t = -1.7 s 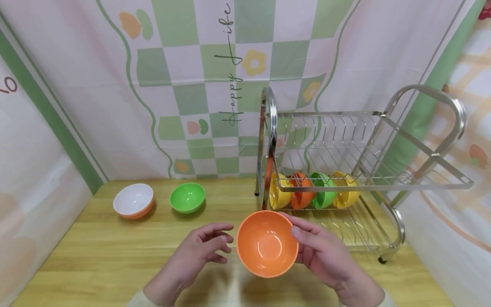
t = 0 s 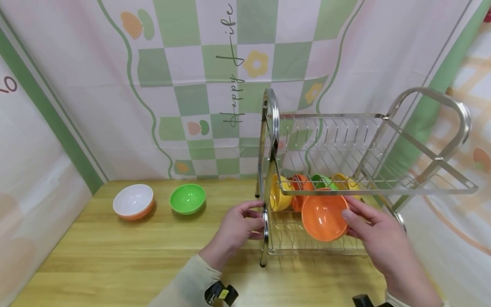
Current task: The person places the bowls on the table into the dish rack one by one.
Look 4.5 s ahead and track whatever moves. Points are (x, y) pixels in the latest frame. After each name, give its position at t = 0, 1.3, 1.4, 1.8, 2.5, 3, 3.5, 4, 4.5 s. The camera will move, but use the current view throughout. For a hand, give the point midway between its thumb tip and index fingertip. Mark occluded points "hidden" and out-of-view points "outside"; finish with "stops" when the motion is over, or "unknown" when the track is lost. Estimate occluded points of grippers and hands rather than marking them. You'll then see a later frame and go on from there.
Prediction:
orange bowl: (325, 216) (295, 226) (292, 226) (289, 226) (286, 227) stops
right hand: (354, 202) (305, 210) (303, 210) (299, 210) (296, 212) stops

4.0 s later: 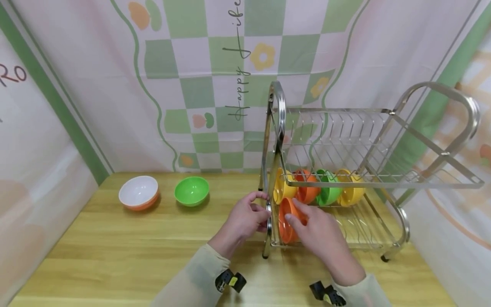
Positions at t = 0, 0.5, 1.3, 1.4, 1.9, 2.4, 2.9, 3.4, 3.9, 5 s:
left hand: (281, 206) (280, 206) (281, 206) (281, 206) (265, 189) (239, 184) (208, 177) (188, 177) (186, 186) (188, 193)
right hand: (299, 205) (298, 205) (307, 189) (305, 190) (293, 192) (280, 194) (274, 200) (276, 203) stops

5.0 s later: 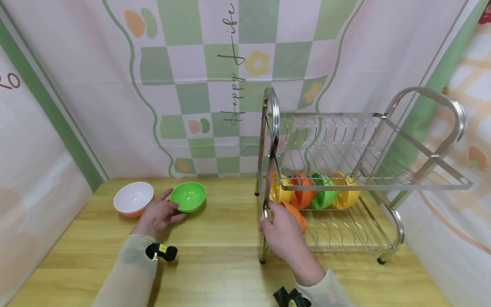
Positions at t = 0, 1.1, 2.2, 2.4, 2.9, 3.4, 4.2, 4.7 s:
green bowl: (188, 197) (196, 199) (211, 213) (213, 216) (215, 222) (222, 229) (229, 233) (233, 234)
left hand: (184, 198) (192, 199) (206, 209) (207, 211) (209, 216) (217, 221) (222, 224) (226, 226)
right hand: (272, 208) (273, 208) (272, 208) (272, 208) (272, 208) (273, 207) (264, 215) (261, 218)

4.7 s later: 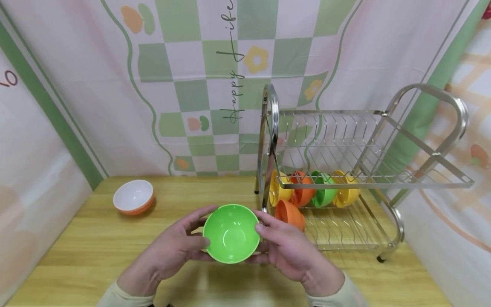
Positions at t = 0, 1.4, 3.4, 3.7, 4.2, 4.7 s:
green bowl: (232, 234) (244, 231) (332, 201) (335, 202) (327, 211) (316, 219)
left hand: (225, 224) (228, 210) (275, 208) stops
right hand: (260, 217) (272, 213) (368, 193) (372, 196) (349, 199) (333, 207)

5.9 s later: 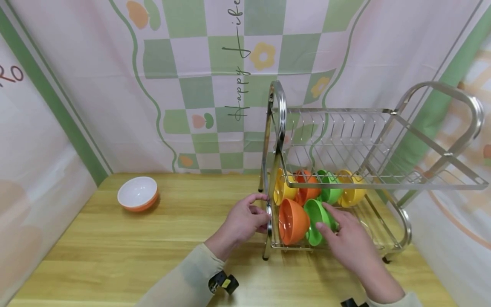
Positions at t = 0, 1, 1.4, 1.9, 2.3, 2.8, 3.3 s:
left hand: (281, 208) (281, 208) (281, 208) (281, 208) (281, 207) (270, 198) (243, 193)
right hand: (329, 210) (328, 210) (341, 200) (341, 190) (310, 194) (286, 196) (275, 199)

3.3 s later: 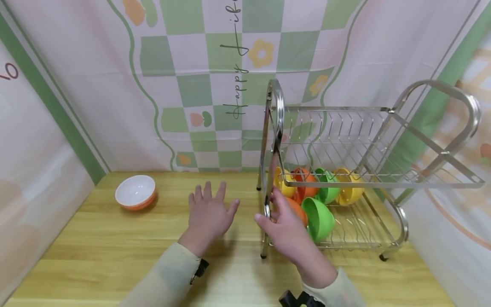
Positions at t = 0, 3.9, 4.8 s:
white bowl: (135, 191) (133, 187) (140, 181)
left hand: (241, 192) (126, 187) (133, 178)

